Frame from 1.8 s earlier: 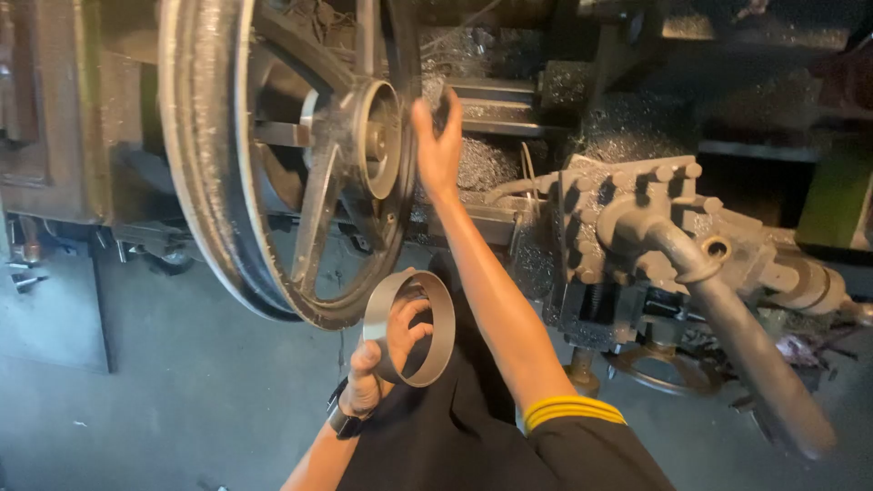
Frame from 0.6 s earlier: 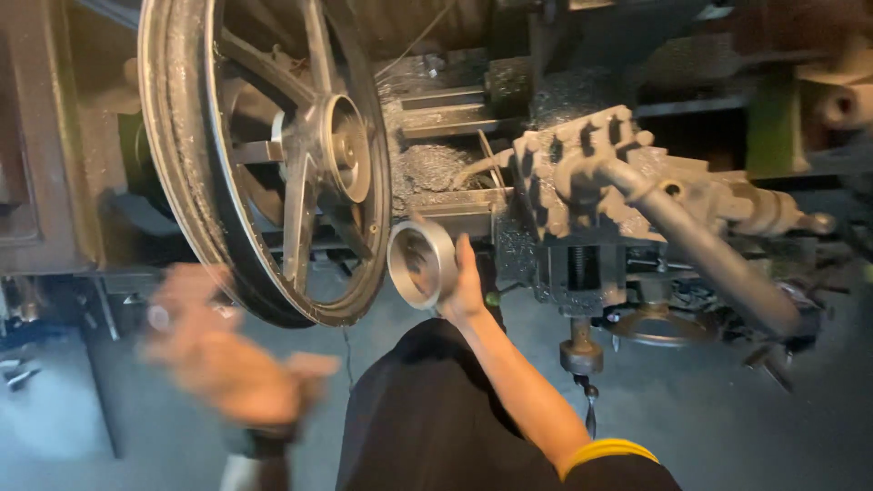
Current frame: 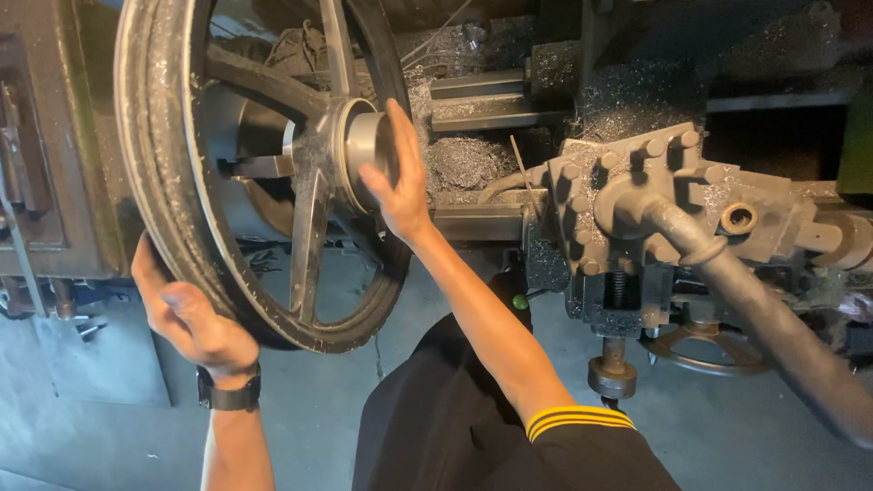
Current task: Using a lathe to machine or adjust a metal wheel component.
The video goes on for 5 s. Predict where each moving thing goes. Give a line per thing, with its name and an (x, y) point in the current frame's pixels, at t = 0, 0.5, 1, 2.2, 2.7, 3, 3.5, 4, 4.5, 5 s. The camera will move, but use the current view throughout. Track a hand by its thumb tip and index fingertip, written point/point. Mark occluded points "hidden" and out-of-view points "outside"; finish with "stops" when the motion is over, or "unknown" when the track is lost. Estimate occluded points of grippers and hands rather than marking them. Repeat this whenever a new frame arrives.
short steel sleeve ring: (370, 157) (365, 152) (364, 149) (368, 142) (424, 196) (524, 295) (656, 291) (652, 283) (648, 274) (648, 274)
left hand: (174, 293)/(162, 227) (171, 287)/(176, 226) (174, 288)/(198, 218) (170, 280)/(189, 215) (173, 288)/(188, 224) (366, 403)/(347, 364) (576, 444)/(590, 411) (310, 319)/(318, 317) (256, 276)/(276, 273) (272, 264)/(302, 265)
right hand: (365, 170)/(392, 103) (352, 165)/(379, 101) (352, 163)/(373, 100) (346, 178)/(374, 97) (406, 212)/(437, 163) (518, 313)/(548, 263) (608, 307)/(679, 288) (319, 227)/(337, 219) (362, 305)/(356, 293) (626, 434)/(623, 433)

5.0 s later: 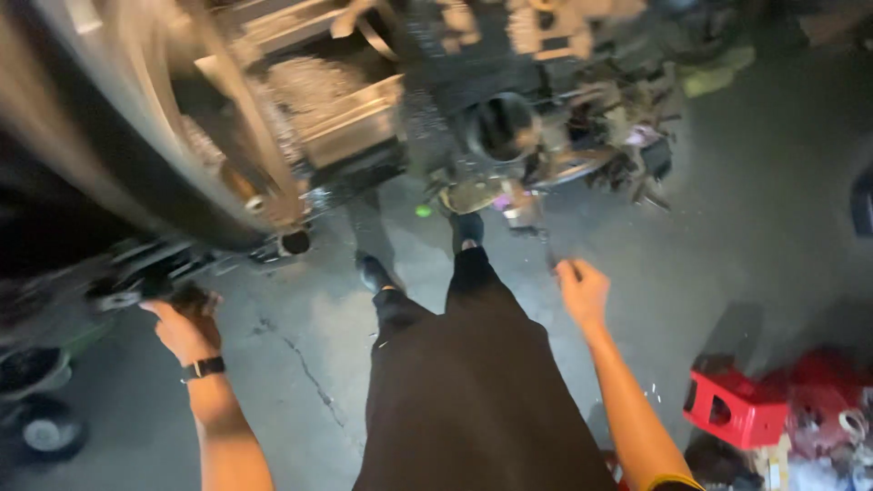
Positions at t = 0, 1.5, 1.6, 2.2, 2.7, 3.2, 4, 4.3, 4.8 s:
lathe carriage handwheel: (580, 166) (558, 184) (537, 204) (556, 170) (526, 192) (561, 162) (524, 167) (521, 170) (526, 163)
cross-slide crank handle with dial: (525, 218) (541, 216) (533, 219) (555, 187) (532, 199) stops
left hand: (141, 299)/(182, 288) (532, 225)/(519, 228) (529, 227)/(516, 233) (545, 202)/(530, 197) (610, 176)/(599, 170) (588, 181)/(580, 192) (524, 160)/(523, 167) (510, 166)/(506, 170) (532, 153)/(525, 159)
right hand: (563, 266)/(561, 270) (524, 215)/(521, 229) (517, 219)/(524, 225) (548, 205)/(547, 211) (501, 211)/(501, 214) unknown

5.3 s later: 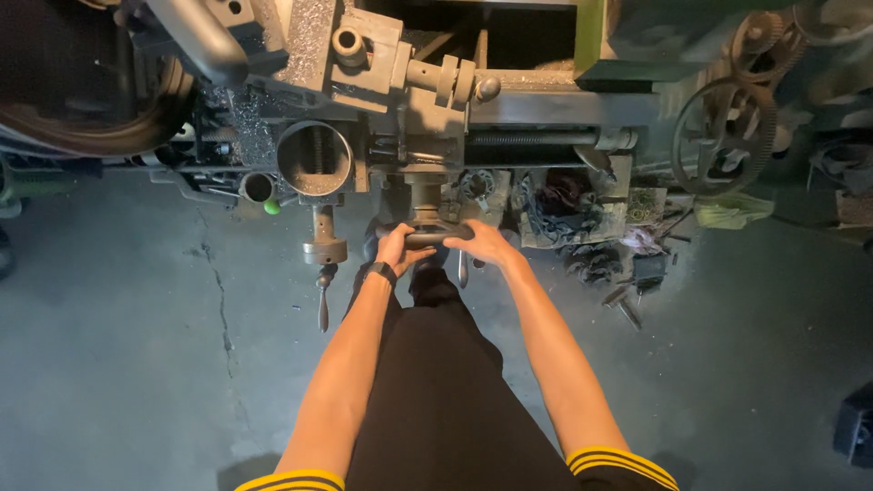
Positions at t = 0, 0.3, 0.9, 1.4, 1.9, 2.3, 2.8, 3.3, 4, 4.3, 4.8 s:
left hand: (409, 227)/(418, 232) (403, 225)/(413, 231) (435, 220)/(434, 233) (432, 217)/(430, 229) (427, 218)/(423, 228) (425, 219)/(424, 226) (422, 227)/(429, 234) (411, 219)/(416, 227) (425, 220)/(392, 237) (418, 225)/(401, 241) (411, 227)/(411, 244)
right hand: (447, 244)/(462, 222) (438, 244)/(461, 231) (435, 234)/(456, 224) (428, 230)/(454, 222) (425, 234)/(452, 223) (425, 236)/(452, 226) (454, 246)/(467, 235) (445, 240)/(460, 229) (429, 239)/(451, 225) (422, 244)/(452, 230) (423, 244)/(453, 231)

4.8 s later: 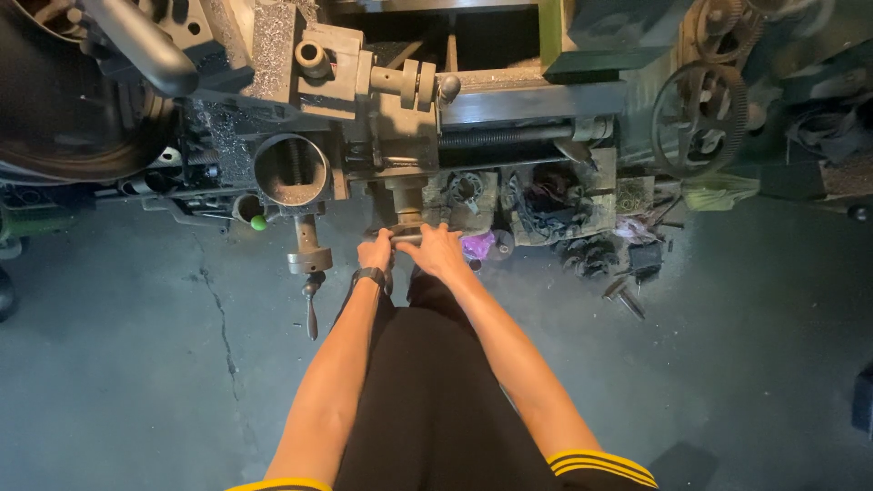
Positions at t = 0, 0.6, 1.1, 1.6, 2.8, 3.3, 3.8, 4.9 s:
lathe carriage handwheel: (408, 236) (409, 232) (411, 230) (416, 230) (418, 230) (419, 228) (415, 227) (428, 230)
left hand: (388, 231)/(391, 248) (381, 226)/(387, 240) (390, 255)/(375, 261) (387, 246)/(363, 253) (398, 224)/(405, 231) (390, 220)/(404, 228) (422, 217)/(427, 225) (411, 223)/(419, 233)
right hand: (400, 246)/(429, 231) (420, 241)/(432, 230) (414, 238)/(427, 229) (409, 235)/(424, 234) (433, 237)/(449, 226) (422, 235)/(444, 228) (427, 232)/(435, 223) (443, 236)/(450, 221)

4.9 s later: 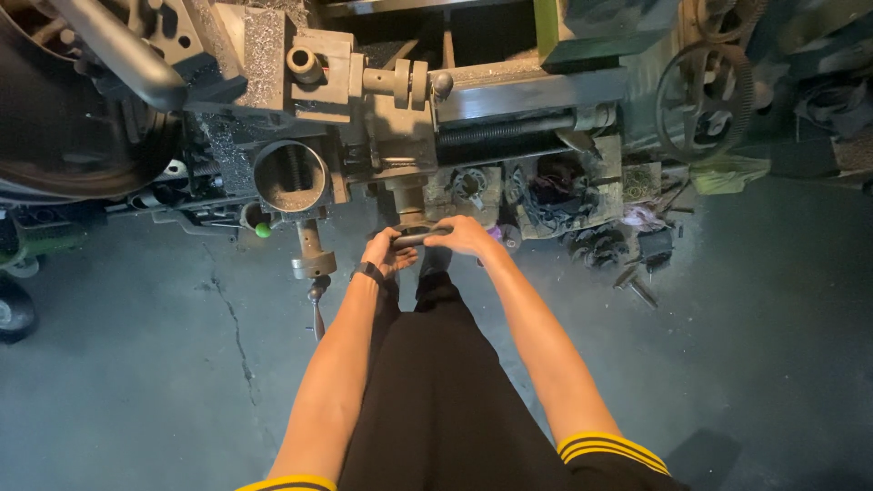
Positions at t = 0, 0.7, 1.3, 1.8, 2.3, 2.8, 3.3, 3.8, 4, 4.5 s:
left hand: (396, 231)/(405, 241) (392, 230)/(404, 238) (410, 228)/(414, 231) (402, 231)/(408, 231) (403, 232)/(411, 240) (396, 232)/(407, 235) (411, 228)/(419, 236) (415, 231)/(418, 236) (416, 232)/(419, 234) (402, 234)/(410, 241)
right hand: (426, 243)/(434, 228) (409, 246)/(424, 232) (413, 240)/(415, 234) (406, 243)/(413, 235) (430, 247)/(449, 228) (420, 249)/(443, 229) (413, 246)/(434, 231) (416, 245)/(431, 235) (415, 244)/(431, 236) (436, 249)/(443, 239)

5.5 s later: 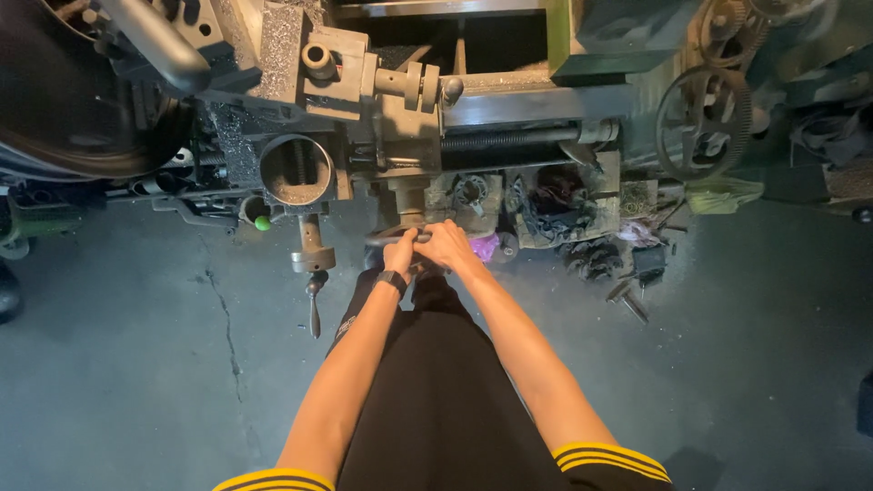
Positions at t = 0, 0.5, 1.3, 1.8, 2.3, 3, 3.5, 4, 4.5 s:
left hand: (413, 229)/(418, 238) (409, 230)/(412, 232) (396, 241)/(404, 248) (392, 241)/(402, 248) (411, 228)/(415, 237) (406, 235)/(414, 239) (400, 235)/(409, 241) (413, 229)/(418, 237) (413, 233)/(416, 239)
right hand: (412, 247)/(424, 233) (410, 245)/(424, 233) (427, 255)/(441, 245) (416, 257)/(434, 246) (411, 242)/(424, 238) (416, 248)/(432, 238) (426, 249)/(443, 241) (417, 248)/(437, 241) (411, 250)/(435, 242)

